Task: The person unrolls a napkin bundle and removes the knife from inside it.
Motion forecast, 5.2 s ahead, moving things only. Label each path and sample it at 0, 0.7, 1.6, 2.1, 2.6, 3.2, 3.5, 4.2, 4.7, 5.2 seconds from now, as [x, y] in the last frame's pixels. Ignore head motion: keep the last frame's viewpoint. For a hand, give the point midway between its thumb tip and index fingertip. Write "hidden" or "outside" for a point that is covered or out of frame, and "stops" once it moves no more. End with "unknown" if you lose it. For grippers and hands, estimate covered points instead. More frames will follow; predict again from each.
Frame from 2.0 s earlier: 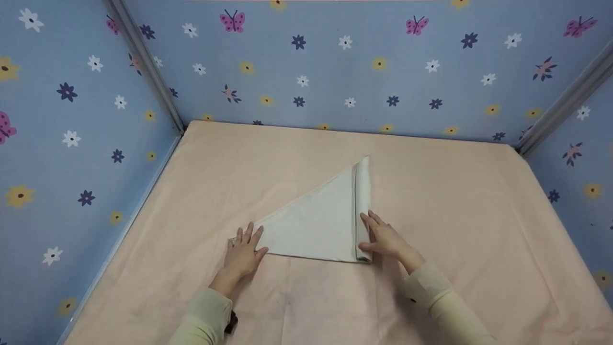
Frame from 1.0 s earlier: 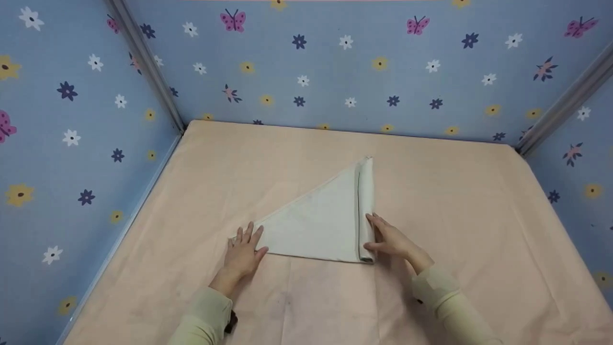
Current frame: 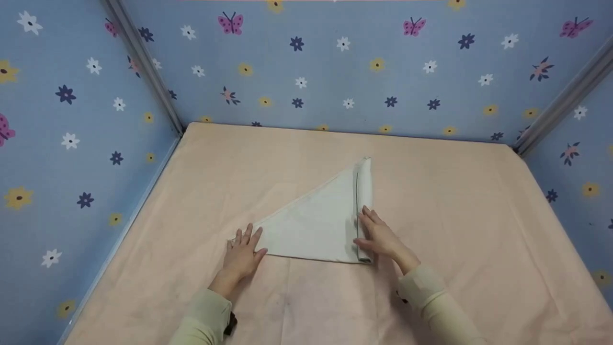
right hand: [349, 222] [338, 223] [346, 225] [352, 227] [359, 227] [363, 226] [366, 226] [371, 227] [374, 227] [382, 226]

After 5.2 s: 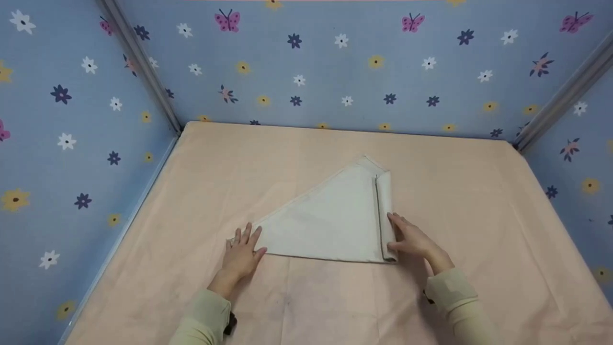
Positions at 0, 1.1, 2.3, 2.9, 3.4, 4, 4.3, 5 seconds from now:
dark table knife: hidden [384, 181] [385, 181] [386, 181] [389, 182] [392, 182] [394, 183] [397, 185]
right hand: [382, 224] [387, 225] [368, 226] [373, 227] unknown

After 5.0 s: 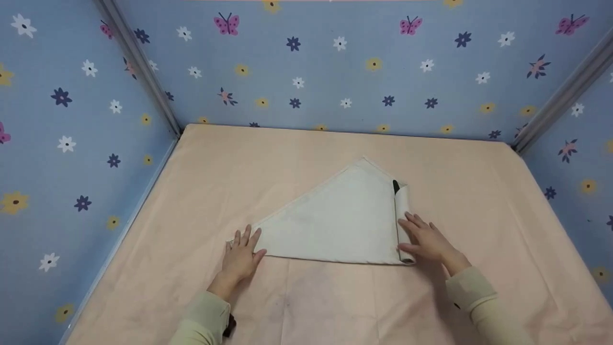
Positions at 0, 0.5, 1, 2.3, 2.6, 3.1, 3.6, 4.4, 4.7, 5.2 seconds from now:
dark table knife: [396, 187] [398, 189] [400, 189] [400, 189] [400, 189] [401, 189] [403, 190] [405, 191] [409, 191] [412, 194]

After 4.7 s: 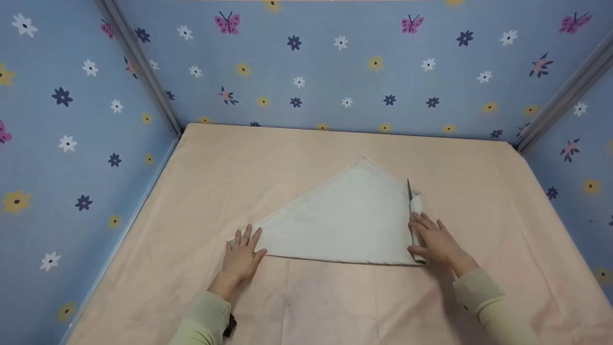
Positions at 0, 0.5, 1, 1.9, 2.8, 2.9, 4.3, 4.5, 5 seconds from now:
dark table knife: [410, 191] [413, 193] [414, 195] hidden [415, 197] [414, 197] [416, 198] [417, 198] [422, 198]

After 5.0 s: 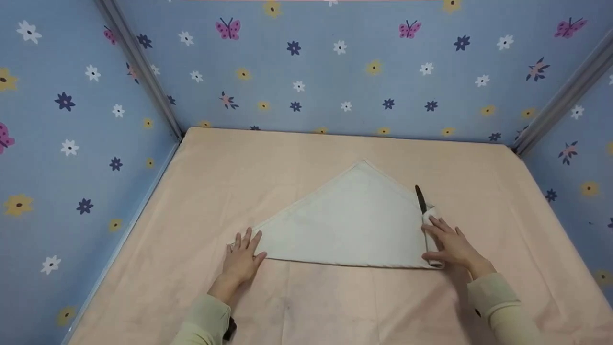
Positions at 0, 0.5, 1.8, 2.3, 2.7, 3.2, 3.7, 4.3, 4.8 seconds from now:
dark table knife: [421, 201] [424, 203] [427, 204] [431, 204] [435, 205] stops
right hand: [415, 237] [421, 237] [432, 235] [437, 235] [440, 236] [436, 234] [425, 234] [425, 237] [429, 238]

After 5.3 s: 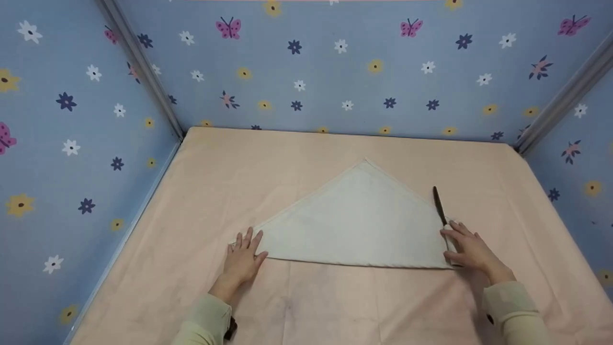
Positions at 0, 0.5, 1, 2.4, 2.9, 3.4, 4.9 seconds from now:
dark table knife: [440, 209] [446, 210] [450, 210] [450, 211] [451, 212] [452, 212] [462, 215]
right hand: [435, 238] [443, 237] [448, 237] [443, 236] [442, 239] [445, 239] [461, 240]

